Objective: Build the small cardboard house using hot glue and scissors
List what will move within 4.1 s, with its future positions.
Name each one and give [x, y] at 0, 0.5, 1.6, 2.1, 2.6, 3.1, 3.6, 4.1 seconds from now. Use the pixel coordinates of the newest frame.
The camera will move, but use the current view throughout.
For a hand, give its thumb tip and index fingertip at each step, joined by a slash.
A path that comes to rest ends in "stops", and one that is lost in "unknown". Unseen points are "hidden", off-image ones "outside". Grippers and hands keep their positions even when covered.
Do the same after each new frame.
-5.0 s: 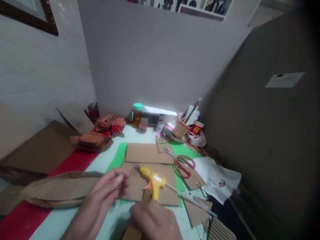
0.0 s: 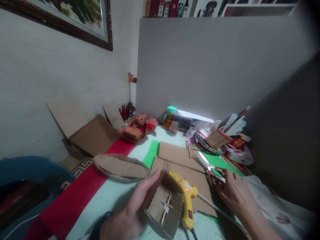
small cardboard house: [164, 205] [155, 201] [158, 211] [157, 212] [163, 218] [160, 217] [159, 212] [161, 216]
red-handled scissors: [213, 171] [205, 200] [193, 205] [206, 203] [197, 206] [195, 208] [197, 211] [198, 215]
left hand: [157, 182]/[157, 172] [159, 171]/[167, 175] [161, 175]/[171, 185] [161, 174]/[174, 190] [162, 175]/[171, 182] [164, 177]/[169, 181] [162, 176]/[174, 185] [165, 179]/[175, 185]
right hand: [218, 178]/[219, 172] [197, 210]/[195, 182] [195, 214]/[190, 210] [191, 214]/[192, 196] [183, 227]/[190, 217] [182, 219]/[192, 228] [183, 212]/[182, 217] [192, 213]/[188, 219]

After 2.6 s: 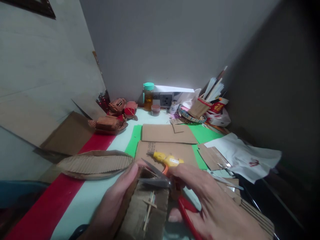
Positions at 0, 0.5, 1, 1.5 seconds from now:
small cardboard house: [145, 208] [141, 208] [142, 202] [143, 206]
right hand: [169, 207]/[175, 195] [167, 199]/[177, 204] [167, 192]/[168, 195] [177, 189]/[174, 195]

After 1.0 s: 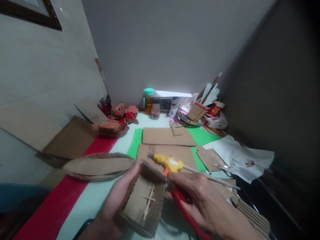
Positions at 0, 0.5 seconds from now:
right hand: [167, 190]/[168, 194] [176, 188]/[174, 194]

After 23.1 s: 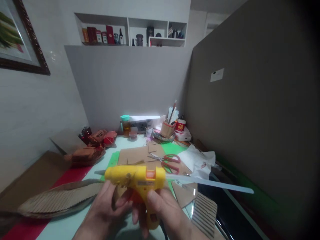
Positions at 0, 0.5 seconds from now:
small cardboard house: [123, 195] [128, 200]
left hand: [128, 196]/[126, 185] [123, 194]/[118, 184]
right hand: [146, 187]/[125, 210] [140, 188]/[127, 174]

